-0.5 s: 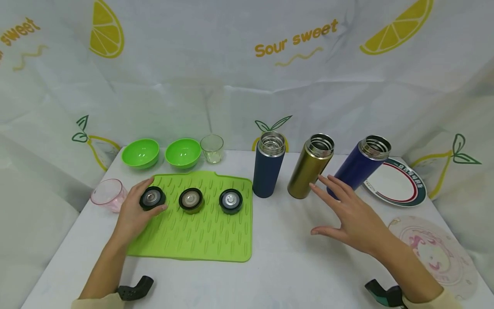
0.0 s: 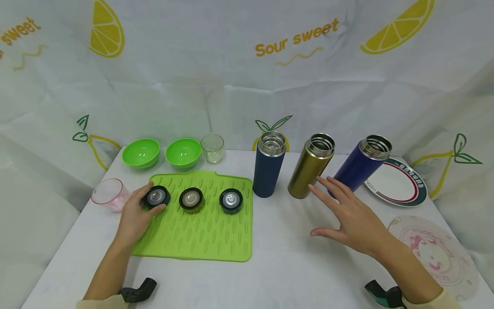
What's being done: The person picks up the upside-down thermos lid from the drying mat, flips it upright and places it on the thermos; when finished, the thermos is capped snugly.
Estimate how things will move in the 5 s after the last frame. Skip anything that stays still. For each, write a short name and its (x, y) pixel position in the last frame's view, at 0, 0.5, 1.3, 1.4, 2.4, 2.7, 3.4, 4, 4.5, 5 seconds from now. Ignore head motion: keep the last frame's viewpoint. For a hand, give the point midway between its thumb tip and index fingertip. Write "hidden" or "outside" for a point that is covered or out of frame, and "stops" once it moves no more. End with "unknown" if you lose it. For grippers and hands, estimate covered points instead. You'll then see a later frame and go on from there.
navy blue thermos lid: (156, 198) (163, 197) (218, 183) (224, 182) (266, 183) (270, 183) stops
left hand: (161, 195) (169, 195) (225, 185) (232, 184) (275, 186) (271, 179) (266, 178) (268, 183) (273, 188) (276, 190)
right hand: (316, 211) (315, 211) (312, 195) (309, 194) (282, 185) (286, 185) (286, 188) (290, 183) (288, 183) (286, 187)

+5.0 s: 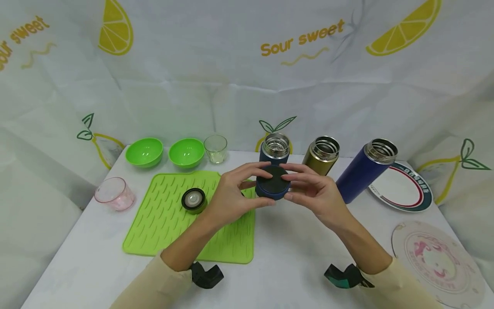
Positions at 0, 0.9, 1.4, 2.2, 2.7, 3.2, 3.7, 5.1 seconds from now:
navy blue thermos lid: (272, 182) (254, 174) (253, 171) (247, 144) (247, 145) (246, 145) (245, 147) (241, 149)
navy blue thermos body: (273, 160) (273, 160) (273, 168) (263, 174) (262, 174) (260, 174) stops
left hand: (279, 191) (260, 182) (259, 180) (253, 152) (251, 148) (248, 150) (254, 147) (256, 149)
right hand: (290, 188) (289, 169) (280, 168) (269, 169) (266, 169) stops

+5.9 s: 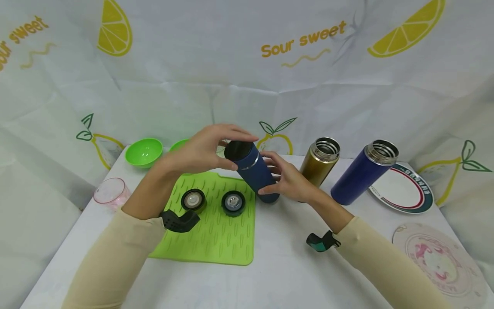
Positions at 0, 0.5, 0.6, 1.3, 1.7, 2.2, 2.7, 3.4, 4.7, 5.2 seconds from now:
navy blue thermos lid: (241, 153) (240, 153) (240, 153) (239, 151) (241, 150) (241, 151) (242, 150) (240, 150) (259, 143) (274, 141)
navy blue thermos body: (258, 176) (257, 176) (256, 176) (256, 176) (258, 177) (258, 176) (258, 176) (257, 176) (262, 172) (270, 170)
left hand: (253, 153) (254, 154) (253, 154) (257, 150) (259, 149) (259, 149) (260, 148) (257, 148) (230, 162) (214, 182)
right hand: (263, 172) (262, 172) (262, 172) (262, 173) (263, 172) (262, 172) (263, 172) (262, 172) (270, 168) (277, 167)

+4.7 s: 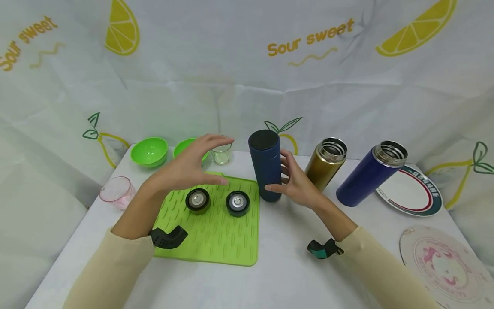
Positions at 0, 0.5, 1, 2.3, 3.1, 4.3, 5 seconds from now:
navy blue thermos lid: (264, 142) (280, 141) stops
navy blue thermos body: (267, 172) (276, 170) (277, 170) (280, 166) stops
gold thermos lid: (198, 201) (198, 201) (198, 200) (197, 200) (229, 191) (276, 188) (275, 187)
left hand: (235, 161) (219, 182) (207, 193) (204, 201) (234, 192) (279, 190) (274, 184)
right hand: (275, 168) (282, 168) (283, 168) (284, 171) (302, 190) (289, 192) (290, 193)

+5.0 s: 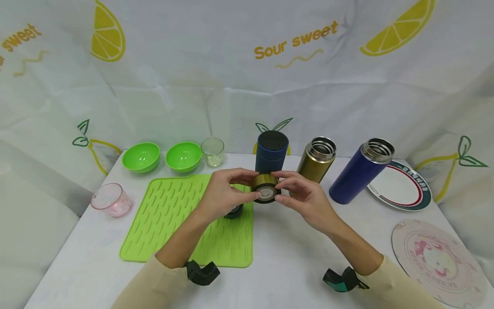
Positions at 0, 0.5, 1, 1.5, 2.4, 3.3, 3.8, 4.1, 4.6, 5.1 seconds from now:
gold thermos lid: (266, 188) (266, 186) (266, 185) (264, 190) (261, 196) (259, 195) (260, 193) (263, 192) (276, 186) (285, 189)
gold thermos body: (314, 166) (314, 166) (314, 166) (314, 166) (314, 166) (310, 172) (309, 175) (310, 183) (311, 196) (307, 206)
left hand: (265, 185) (267, 186) (269, 186) (270, 196) (269, 201) (266, 201) (267, 200) (268, 198) (280, 195) (291, 197)
right hand: (282, 193) (281, 186) (281, 189) (280, 195) (338, 162) (320, 170) (318, 172) (319, 181) (317, 195) (309, 204)

